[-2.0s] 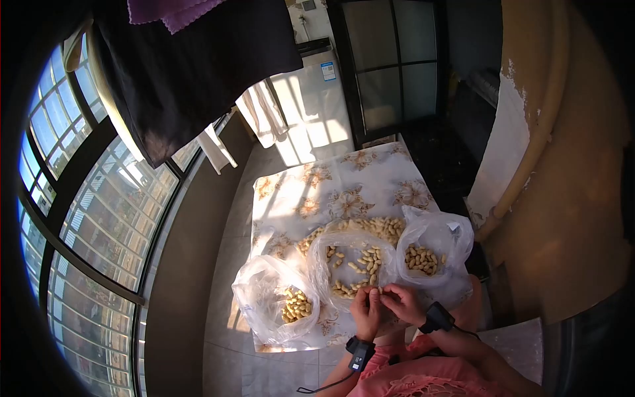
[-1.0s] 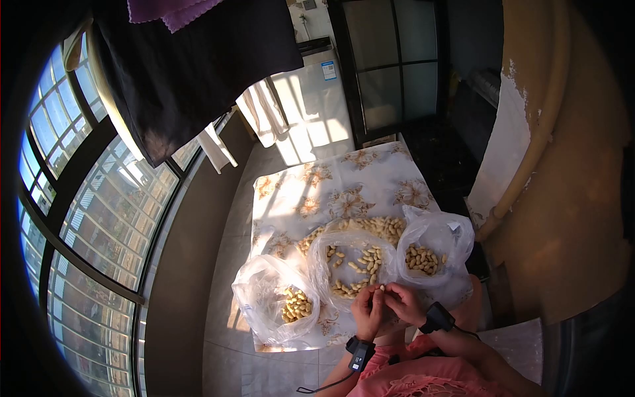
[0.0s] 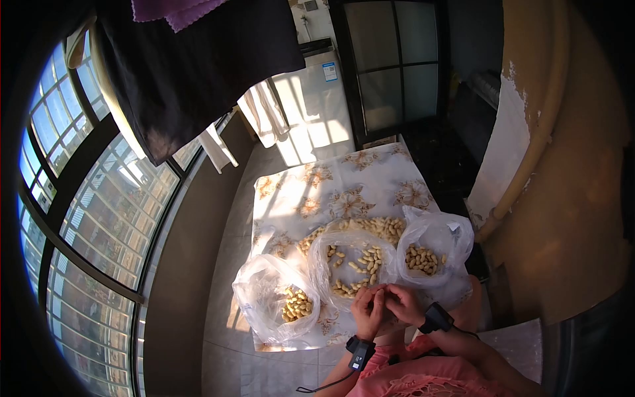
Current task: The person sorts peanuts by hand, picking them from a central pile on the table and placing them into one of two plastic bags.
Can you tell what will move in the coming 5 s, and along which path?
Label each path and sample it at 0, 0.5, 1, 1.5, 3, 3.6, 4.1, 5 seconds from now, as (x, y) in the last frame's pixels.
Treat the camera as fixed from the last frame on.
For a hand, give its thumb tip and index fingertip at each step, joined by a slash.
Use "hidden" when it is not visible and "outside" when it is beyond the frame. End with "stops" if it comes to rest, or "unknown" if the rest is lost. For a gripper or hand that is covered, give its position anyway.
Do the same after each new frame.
peanut in shell: (382, 289) (381, 290) hidden hidden (378, 289) (376, 289) (325, 305) hidden
left hand: (381, 291)/(382, 286) (379, 291)/(377, 291) (379, 290)/(379, 287) (379, 290)/(379, 287) (377, 290)/(370, 289) (375, 291)/(371, 289) (326, 305)/(321, 302) (381, 286)/(370, 275)

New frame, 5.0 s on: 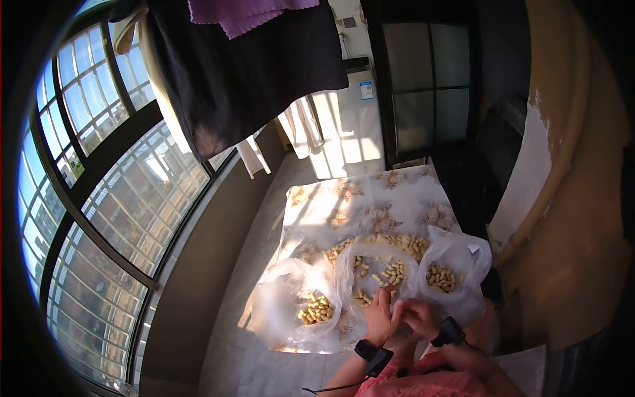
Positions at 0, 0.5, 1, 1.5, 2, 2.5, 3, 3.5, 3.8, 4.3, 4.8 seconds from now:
left hand: (402, 297)/(393, 287) (421, 304)/(412, 291) (398, 306)/(400, 301) (397, 304)/(394, 303) stops

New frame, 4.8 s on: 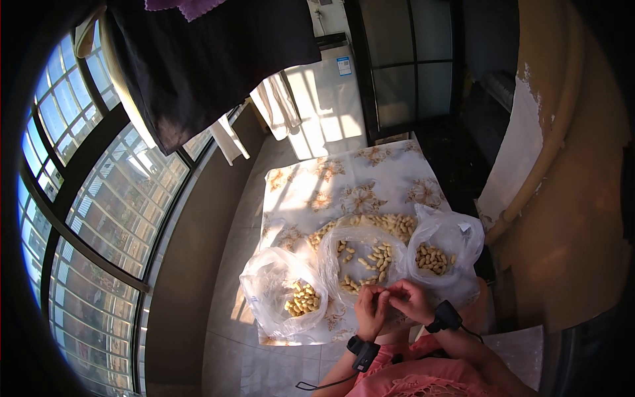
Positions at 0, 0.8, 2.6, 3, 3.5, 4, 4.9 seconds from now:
peanut in shell: (385, 291) (385, 292) (386, 289) (385, 290) (386, 291) (385, 291) (338, 309)
left hand: (388, 291)/(382, 291) (383, 290)/(379, 288) (383, 290)/(382, 290) (384, 290)/(380, 291) (382, 290)/(379, 291) (382, 291)/(380, 290) (342, 308)/(335, 309)

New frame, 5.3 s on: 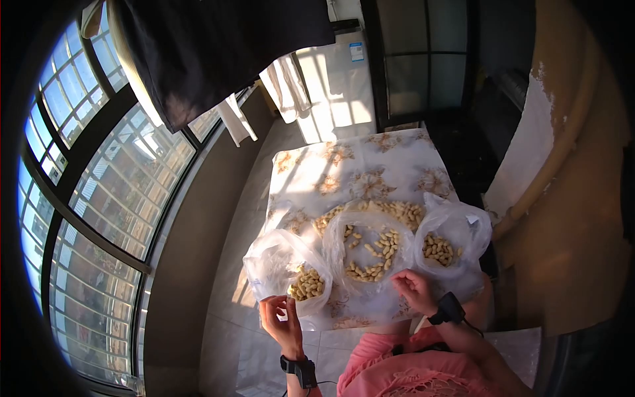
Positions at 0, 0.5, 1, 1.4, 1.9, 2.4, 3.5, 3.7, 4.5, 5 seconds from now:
left hand: (292, 298)/(287, 301) (352, 287)/(349, 283) (376, 283)/(369, 272) (375, 292)/(372, 283) (373, 285)/(370, 279) (376, 281)/(364, 254) (384, 259)/(380, 254) (379, 263)/(375, 259) (380, 268)/(378, 265) (383, 269)/(381, 266)
right hand: (396, 283)/(392, 281) (395, 283)/(392, 282) (395, 283)/(392, 281) (388, 295)/(388, 282) (386, 291)/(386, 277) (391, 286)/(393, 286) (391, 286)/(394, 288) (390, 287)/(394, 288) (384, 282)/(385, 265) (387, 279)/(386, 262)

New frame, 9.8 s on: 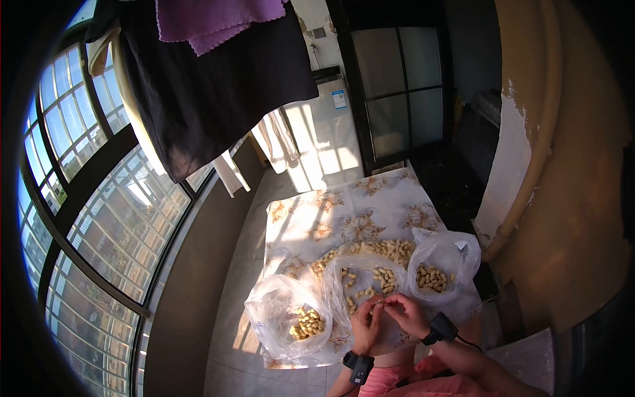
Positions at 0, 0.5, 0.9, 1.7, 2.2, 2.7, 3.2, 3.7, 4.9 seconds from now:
peanut in shell: (381, 304) (381, 304) (381, 304) (374, 303) (372, 306) (300, 324) hidden hidden hidden
left hand: (380, 304)/(380, 299) (380, 304)/(378, 303) (381, 304)/(378, 302) (377, 304)/(374, 303) (374, 307)/(373, 305) (297, 327)/(296, 323) (283, 329)/(282, 326) (357, 314)/(347, 304) (384, 304)/(381, 296)

